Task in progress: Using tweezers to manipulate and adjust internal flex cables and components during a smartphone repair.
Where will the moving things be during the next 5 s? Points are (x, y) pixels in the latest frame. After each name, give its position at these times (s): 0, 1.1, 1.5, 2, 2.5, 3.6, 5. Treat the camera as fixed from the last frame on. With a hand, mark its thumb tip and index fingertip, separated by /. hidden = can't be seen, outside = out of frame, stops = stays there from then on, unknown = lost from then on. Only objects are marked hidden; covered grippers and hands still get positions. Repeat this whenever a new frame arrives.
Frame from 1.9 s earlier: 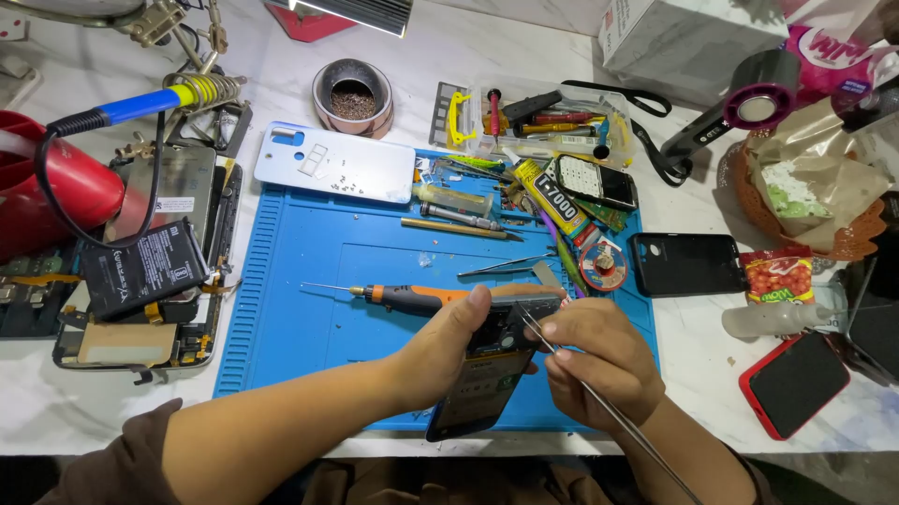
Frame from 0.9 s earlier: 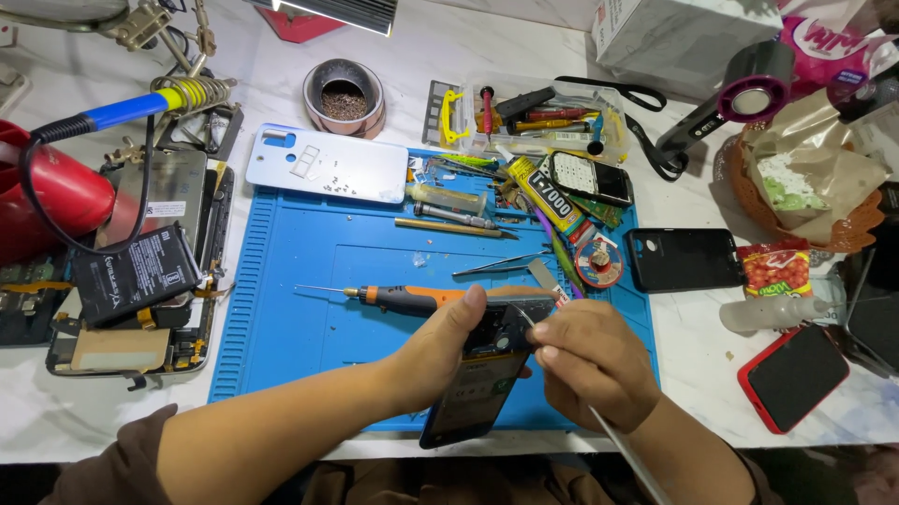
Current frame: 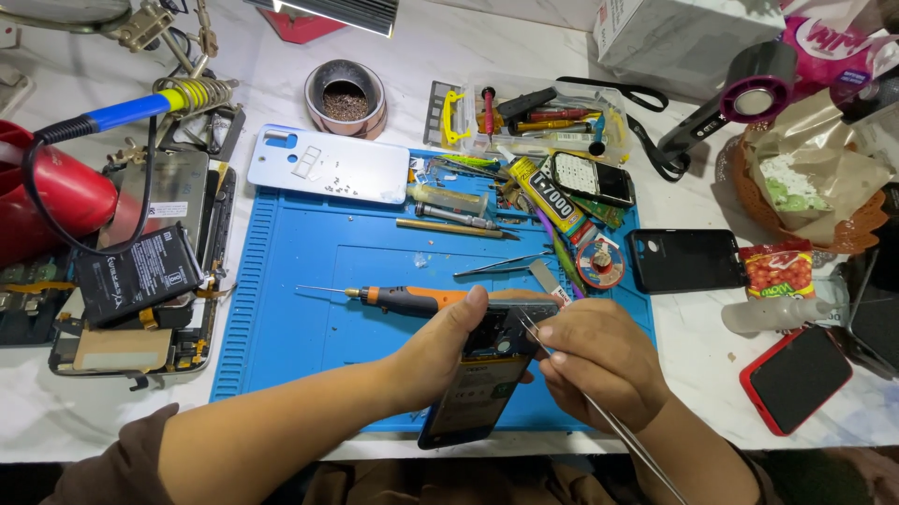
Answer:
opened smartphone with exposed battery: (480, 372) (481, 374) (480, 377) (481, 373) (482, 370) (479, 371) (498, 366)
long curved-tip metal tweezers: (601, 411) (598, 410) (613, 398) (625, 409) (604, 412) (668, 360) (677, 352)
left hand: (481, 289)/(547, 312) (475, 291)/(550, 305) (475, 287)/(538, 321) (474, 284)/(544, 312) (475, 293)/(553, 310) (481, 284)/(542, 327) (468, 300)/(526, 292)
right hand: (550, 366)/(559, 362) (543, 355)/(547, 350) (547, 342)/(549, 341) (556, 364)/(565, 356) (543, 355)/(552, 351) (554, 333)/(553, 330) (584, 333)/(574, 328)

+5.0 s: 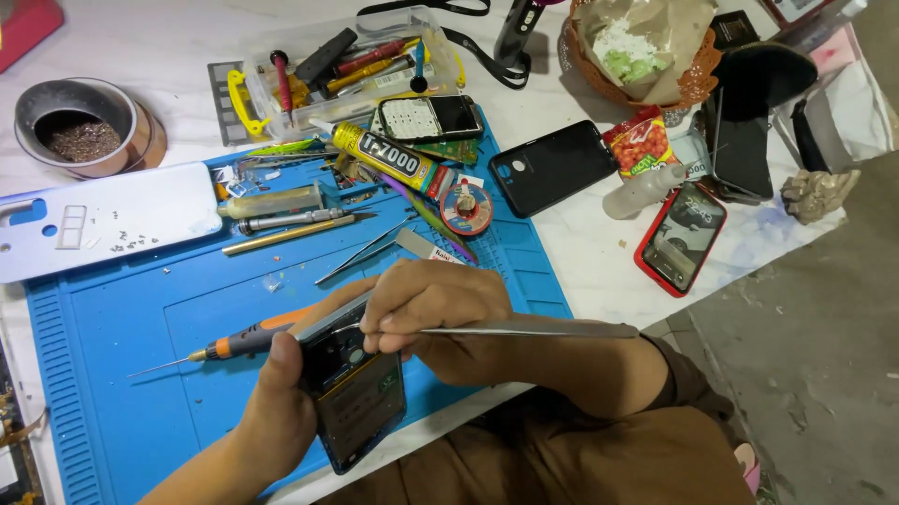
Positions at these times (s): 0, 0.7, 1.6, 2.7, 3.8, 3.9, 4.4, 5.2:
opened smartphone with exposed battery: (354, 384) (380, 353) (373, 361) (372, 358) (367, 359) (352, 364) (317, 380) (333, 389)
long curved-tip metal tweezers: (499, 330) (525, 353) (522, 392) (523, 387) (513, 392) (502, 395) (466, 404) (515, 388)
left hand: (281, 330)/(385, 289) (320, 327)/(417, 286) (319, 338)/(417, 298) (321, 333)/(419, 295) (323, 312)/(432, 279) (304, 313)/(425, 286) (260, 354)/(401, 295) (286, 385)/(410, 306)
right hand: (397, 338)/(382, 337) (431, 359)/(443, 331) (427, 391)/(438, 361) (439, 398)/(439, 356) (431, 359)/(435, 345) (422, 365)/(426, 347) (398, 376)/(396, 358) (416, 384)/(418, 370)

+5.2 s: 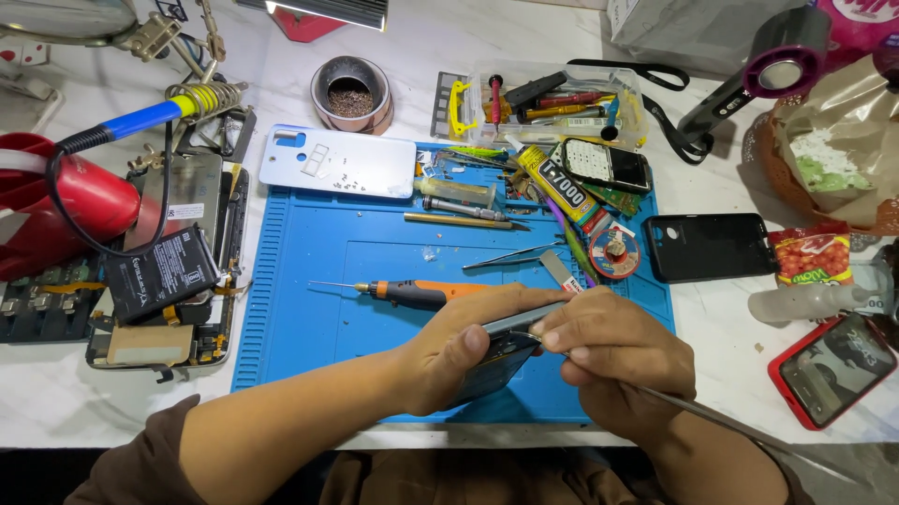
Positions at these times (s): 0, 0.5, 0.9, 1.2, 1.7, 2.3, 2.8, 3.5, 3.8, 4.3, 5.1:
opened smartphone with exposed battery: (499, 353) (498, 356) (498, 357) (497, 357) (498, 361) (506, 370) (496, 365) stops
long curved-tip metal tweezers: (681, 404) (665, 422) (650, 421) (652, 414) (642, 421) (651, 444) (624, 436) (587, 436) (556, 452) (582, 453) (592, 445)
left hand: (482, 335)/(570, 300) (481, 323)/(572, 293) (480, 326)/(571, 295) (480, 328)/(571, 297) (478, 330)/(570, 298) (491, 358)/(583, 318) (472, 335)/(569, 300) (475, 332)/(569, 297) (460, 339)/(563, 296) (467, 342)/(568, 301) (472, 334)/(566, 297)
right hand: (568, 373)/(577, 360) (566, 377)/(573, 363) (559, 377)/(571, 360) (562, 376)/(573, 359) (554, 387)/(569, 367) (582, 404)/(580, 386) (569, 398)/(583, 382) (546, 391)/(548, 387) (532, 383)/(533, 357) (536, 388)/(538, 351) (539, 383)/(548, 378)

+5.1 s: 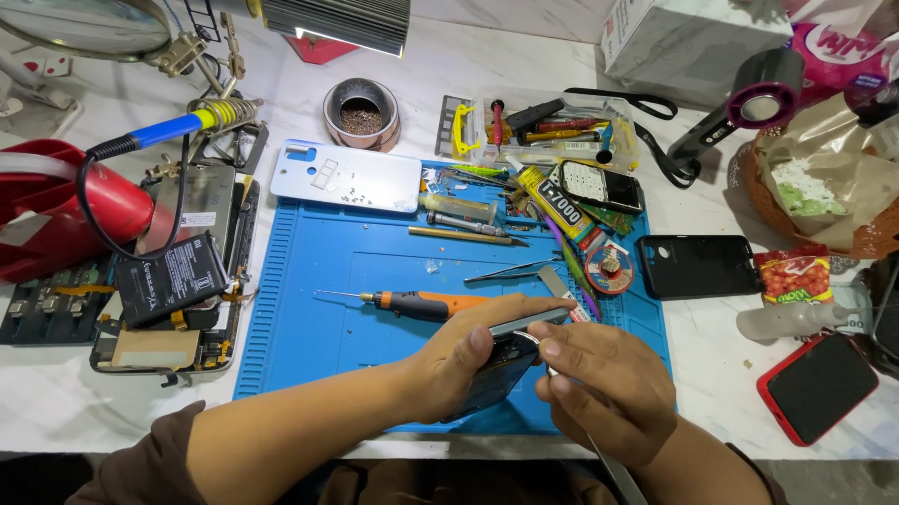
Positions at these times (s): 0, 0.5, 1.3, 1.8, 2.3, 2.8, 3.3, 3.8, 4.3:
opened smartphone with exposed battery: (501, 365) (499, 366) (501, 367) (503, 369) (505, 374) (502, 367) (507, 367) (512, 368) (518, 371)
long curved-tip metal tweezers: (593, 442) (608, 451) (595, 454) (650, 433) (672, 443) (661, 432) (649, 436) (634, 441) (666, 438)
left hand: (484, 332)/(568, 305) (481, 335)/(568, 309) (483, 342)/(570, 307) (484, 343)/(575, 315) (485, 348)/(573, 320) (483, 336)/(570, 312) (488, 343)/(573, 309) (492, 355)/(571, 308) (502, 366)/(577, 326)
right hand: (542, 385)/(552, 378) (554, 385)/(560, 377) (539, 383)/(548, 387) (545, 365)/(560, 375) (558, 398)/(556, 388) (571, 387)/(585, 381) (552, 383)/(560, 371) (551, 387)/(554, 373) (563, 387)/(564, 385)

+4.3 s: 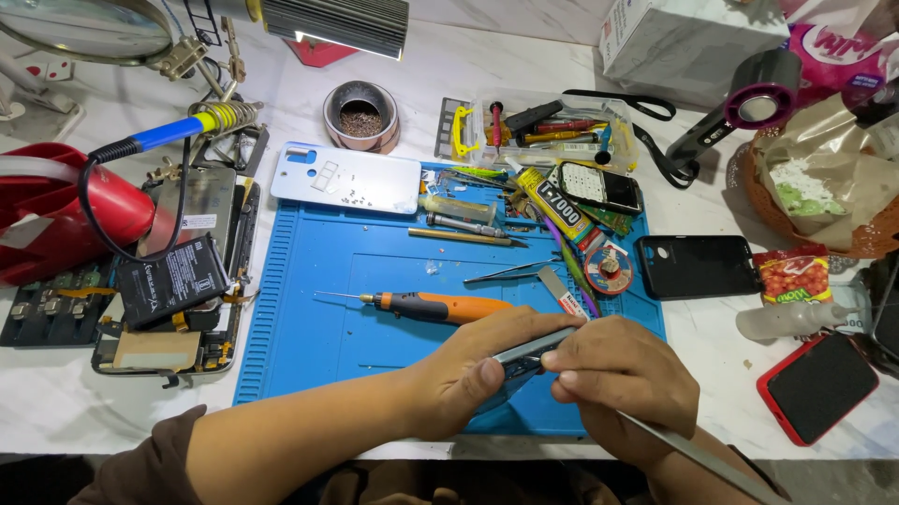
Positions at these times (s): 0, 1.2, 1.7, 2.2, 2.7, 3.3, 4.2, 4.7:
opened smartphone with exposed battery: (515, 370) (510, 368) (510, 368) (509, 368) (511, 366) (506, 367) (497, 358) (495, 344)
long curved-tip metal tweezers: (663, 436) (710, 406) (667, 429) (667, 429) (644, 438) (664, 420) (619, 428) (708, 335)
left hand: (499, 364)/(574, 325) (494, 343)/(578, 318) (491, 347)/(573, 319) (490, 347)/(574, 318) (491, 350)/(571, 317) (487, 341)/(575, 315) (469, 307)/(543, 304) (473, 271)/(539, 282)
right hand: (561, 386)/(562, 384) (563, 371)/(572, 373) (556, 371)/(563, 374) (560, 373)/(566, 372) (557, 382)/(558, 372) (557, 373)/(567, 367) (550, 380)/(577, 368) (608, 288)/(610, 273)

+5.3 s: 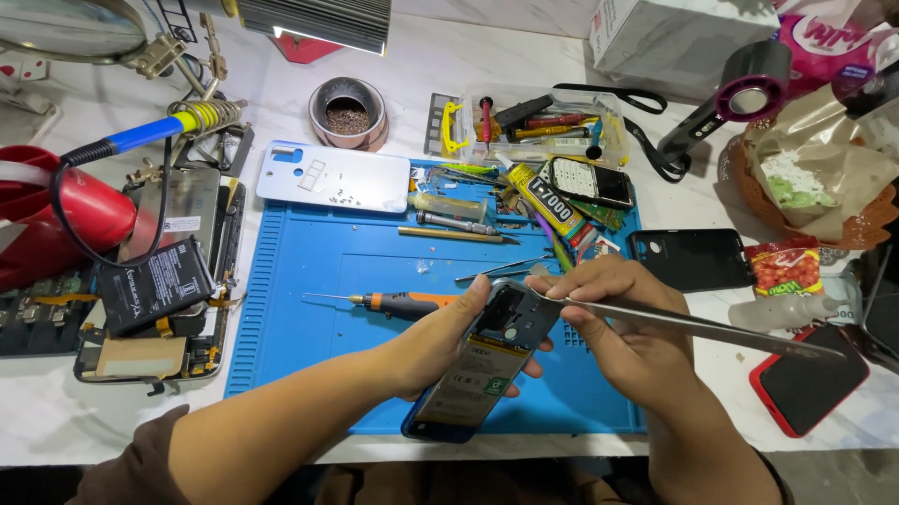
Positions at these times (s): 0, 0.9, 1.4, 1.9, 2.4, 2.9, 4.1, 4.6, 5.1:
opened smartphone with exposed battery: (483, 362) (481, 368) (480, 367) (483, 366) (480, 371) (483, 373) (482, 362) (475, 370) (484, 383)
long curved-tip metal tweezers: (688, 325) (697, 336) (697, 338) (670, 376) (613, 398) (657, 391) (702, 348) (607, 407) (658, 388)
left hand: (486, 277)/(546, 314) (491, 286)/(551, 333) (494, 286)/(553, 328) (494, 286)/(544, 330) (470, 269)/(550, 341) (479, 275)/(556, 329) (496, 293)/(545, 323) (499, 282)/(543, 345) (515, 301)/(550, 352)
right hand: (557, 303)/(571, 301) (570, 321)/(573, 314) (570, 323)/(572, 317) (550, 328)/(563, 325) (528, 332)/(540, 314) (581, 320)/(608, 315) (560, 329)/(568, 322) (521, 324)/(531, 328) (552, 302)/(571, 302)

